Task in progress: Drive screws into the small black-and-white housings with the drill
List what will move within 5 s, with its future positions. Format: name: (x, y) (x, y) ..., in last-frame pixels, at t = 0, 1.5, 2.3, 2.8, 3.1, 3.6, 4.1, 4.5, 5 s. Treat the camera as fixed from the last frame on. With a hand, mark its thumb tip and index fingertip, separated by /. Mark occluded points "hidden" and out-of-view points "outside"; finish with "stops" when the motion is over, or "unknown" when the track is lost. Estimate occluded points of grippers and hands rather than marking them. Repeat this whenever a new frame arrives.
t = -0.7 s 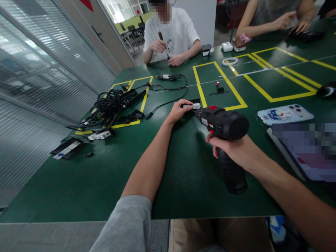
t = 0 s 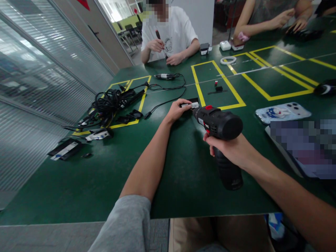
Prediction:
right hand: (205, 141)/(204, 138) (206, 142)/(203, 132) (205, 142)/(204, 132) (206, 142)/(205, 131) (206, 142)/(204, 132) (206, 142)/(206, 134) (205, 142)/(209, 144) (205, 142)/(207, 144) (205, 142)/(206, 139)

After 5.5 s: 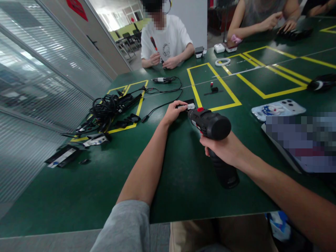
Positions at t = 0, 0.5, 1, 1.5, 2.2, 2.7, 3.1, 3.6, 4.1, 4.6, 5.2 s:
right hand: (200, 142)/(200, 132) (200, 141)/(199, 134) (200, 142)/(201, 136) (200, 142)/(203, 143) (200, 143)/(202, 143) (201, 142)/(204, 147) (201, 142)/(205, 149) (201, 142)/(202, 145) stops

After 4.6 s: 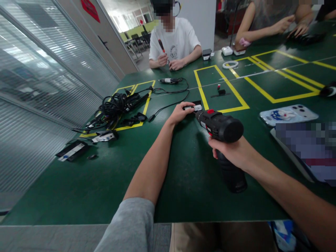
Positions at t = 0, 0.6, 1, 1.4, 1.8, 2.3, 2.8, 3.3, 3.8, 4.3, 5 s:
black and red cordless drill: (224, 134) (224, 134) (224, 134) (224, 134) (224, 134) (224, 134) (224, 134) (225, 134) (224, 134) (224, 134) (195, 159)
right hand: (209, 144)/(213, 148) (209, 144)/(213, 146) (209, 144)/(212, 145) (208, 144)/(212, 145) (209, 144)/(212, 145) (209, 144)/(212, 145) (209, 144)/(213, 147) (209, 144)/(213, 149) (209, 144)/(212, 146) (209, 144)/(212, 145) (208, 171)/(198, 139)

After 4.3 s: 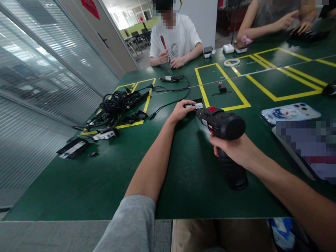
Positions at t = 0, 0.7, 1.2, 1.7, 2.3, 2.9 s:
black and red cordless drill: (226, 132) (196, 157) (192, 166) (201, 168) stops
left hand: (195, 108)/(195, 104) (196, 110)/(196, 103) (196, 112)/(198, 102) (201, 106)/(202, 96) (191, 109)/(191, 99) (194, 111)/(196, 103)
right hand: (210, 142)/(213, 143) (209, 169)/(200, 137) (196, 176)/(196, 140) (197, 108)/(203, 84) (207, 101)/(203, 105) (201, 108)/(198, 100)

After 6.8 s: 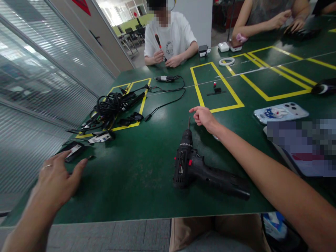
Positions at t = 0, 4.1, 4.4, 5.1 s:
black and red cordless drill: (196, 168) (196, 168) (196, 168) (189, 168)
right hand: (195, 113)/(189, 112) (197, 117)/(192, 109) (192, 144)/(181, 125) (203, 178)/(189, 149)

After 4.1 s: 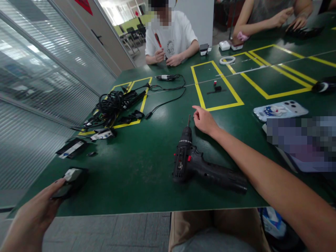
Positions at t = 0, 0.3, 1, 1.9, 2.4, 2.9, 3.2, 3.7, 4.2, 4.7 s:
black and red cordless drill: (195, 165) (195, 165) (188, 164) (231, 135) (227, 131) (225, 133) (217, 128) (223, 123) (222, 126) (222, 126)
right hand: (196, 115)/(191, 107) (191, 141)/(180, 122) (202, 173)/(188, 145) (219, 152)/(220, 154) (215, 149)/(217, 149) (210, 146)/(212, 146) (200, 136)/(200, 133) (208, 133)/(209, 136) (205, 135)/(207, 139) (205, 135)/(208, 139)

